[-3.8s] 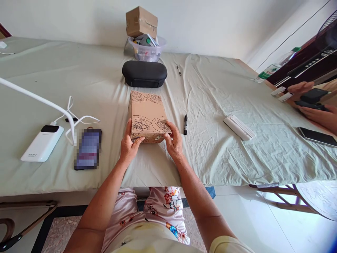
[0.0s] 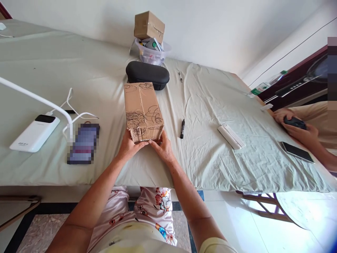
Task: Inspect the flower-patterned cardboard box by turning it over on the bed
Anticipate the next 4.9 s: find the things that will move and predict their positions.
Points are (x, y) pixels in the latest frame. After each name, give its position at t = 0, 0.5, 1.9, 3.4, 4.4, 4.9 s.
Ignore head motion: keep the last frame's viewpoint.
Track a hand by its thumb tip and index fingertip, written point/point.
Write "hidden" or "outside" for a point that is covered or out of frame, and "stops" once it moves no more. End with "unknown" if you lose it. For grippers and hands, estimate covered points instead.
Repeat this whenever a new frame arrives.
flower-patterned cardboard box: (143, 112) (145, 112) (145, 112) (149, 111) stops
right hand: (148, 140)/(153, 128) (147, 140)/(154, 131) (148, 139)/(154, 132) (147, 141)/(152, 134) (148, 141)/(154, 135) (147, 141)/(153, 131)

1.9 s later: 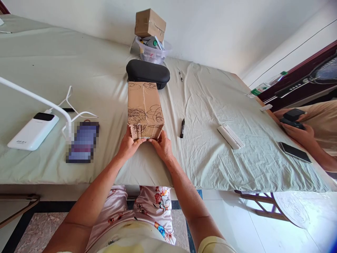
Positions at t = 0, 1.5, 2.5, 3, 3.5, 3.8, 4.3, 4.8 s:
flower-patterned cardboard box: (145, 111) (149, 110) (150, 110) (149, 110) (149, 110) (151, 110) (154, 114) (152, 112)
left hand: (146, 137)/(137, 124) (145, 136)/(134, 118) (144, 138)/(134, 119) (145, 137)/(134, 119) (145, 137)/(133, 119) (143, 137)/(133, 117) (143, 138)/(139, 120) (142, 135)/(126, 115)
right hand: (148, 138)/(153, 131) (147, 140)/(152, 133) (148, 140)/(154, 134) (147, 140)/(153, 130) (147, 139)/(153, 131) (148, 137)/(153, 135) (165, 133)/(171, 121) (170, 131)/(171, 121)

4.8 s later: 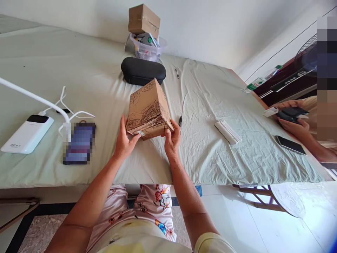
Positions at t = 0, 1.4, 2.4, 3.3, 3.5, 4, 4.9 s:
flower-patterned cardboard box: (149, 110) (147, 113) (151, 117) (145, 117) (144, 117) (143, 115) (151, 112)
left hand: (140, 133)/(123, 115) (129, 127)/(120, 117) (139, 133)/(126, 114) (126, 130)/(120, 113) (124, 130)/(119, 114) (117, 126)/(116, 114) (138, 135)/(127, 114)
right hand: (167, 128)/(168, 119) (159, 132)/(159, 123) (147, 139)/(144, 131) (174, 126)/(174, 121) (173, 126)/(173, 121) (171, 127)/(167, 124) (171, 126)/(173, 126)

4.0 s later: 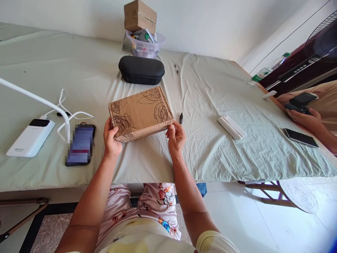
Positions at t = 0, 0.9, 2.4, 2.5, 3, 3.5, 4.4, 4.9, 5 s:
flower-patterned cardboard box: (141, 114) (149, 111) (149, 116) (148, 116) (152, 114) (150, 115) (147, 113) stops
left hand: (116, 127)/(115, 115) (137, 135)/(125, 114) (130, 131)/(131, 122) (132, 131)/(132, 123) (134, 133)/(137, 126) (133, 132)/(135, 123) (135, 132)/(121, 115) (129, 129)/(126, 120) (128, 129)/(126, 124)
right hand: (171, 124)/(167, 122) (171, 124)/(173, 124) (165, 128)/(168, 117) (162, 128)/(163, 119) (149, 134)/(144, 126) (167, 128)/(180, 114) (159, 130)/(171, 115) (166, 127)/(172, 117) (168, 127)/(174, 119)

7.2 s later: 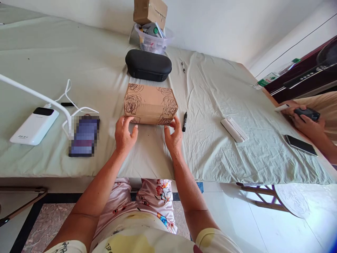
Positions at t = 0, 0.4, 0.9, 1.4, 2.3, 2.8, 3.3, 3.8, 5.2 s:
flower-patterned cardboard box: (151, 105) (154, 117) (155, 115) (155, 110) (154, 108) (152, 107) (153, 109) (159, 111) (144, 99)
left hand: (135, 125)/(133, 118) (134, 129)/(129, 117) (143, 128)/(140, 118) (150, 129)/(149, 120) (141, 125)/(119, 106) (138, 124)/(115, 105) (138, 123)/(121, 108) (140, 124)/(130, 110) (128, 122)/(112, 103)
right hand: (166, 126)/(173, 116) (181, 128)/(182, 123) (177, 127)/(171, 122) (160, 127)/(156, 119) (166, 125)/(186, 112) (165, 124)/(178, 111) (168, 123)/(176, 114) (175, 122)/(190, 109) (169, 125)/(169, 117)

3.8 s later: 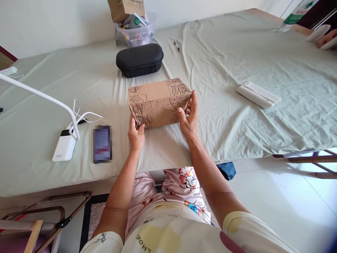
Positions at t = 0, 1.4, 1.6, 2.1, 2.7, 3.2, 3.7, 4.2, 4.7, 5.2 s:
flower-patterned cardboard box: (159, 103) (139, 98) (144, 95) (153, 94) (154, 94) (152, 93) (154, 94) stops
black marker pen: (191, 103) (191, 103) (191, 103) (191, 103) (191, 103) (188, 104) (186, 104) (183, 104) (192, 96) (192, 102)
left hand: (144, 122)/(133, 111) (131, 123)/(112, 110) (137, 120)/(121, 105) (150, 108)/(137, 90) (143, 107)/(140, 97) (145, 108)/(139, 96) (146, 110)/(139, 97) (143, 109)/(132, 94) (143, 108)/(137, 97) (142, 108)/(139, 98)
right hand: (177, 109)/(190, 90) (171, 114)/(171, 107) (167, 116)/(172, 109) (167, 115)/(171, 118) (167, 113)/(170, 101) (167, 97)/(172, 74) (187, 100)/(182, 94) (186, 109)/(183, 103) (186, 99)/(189, 91) (186, 119)/(189, 94)

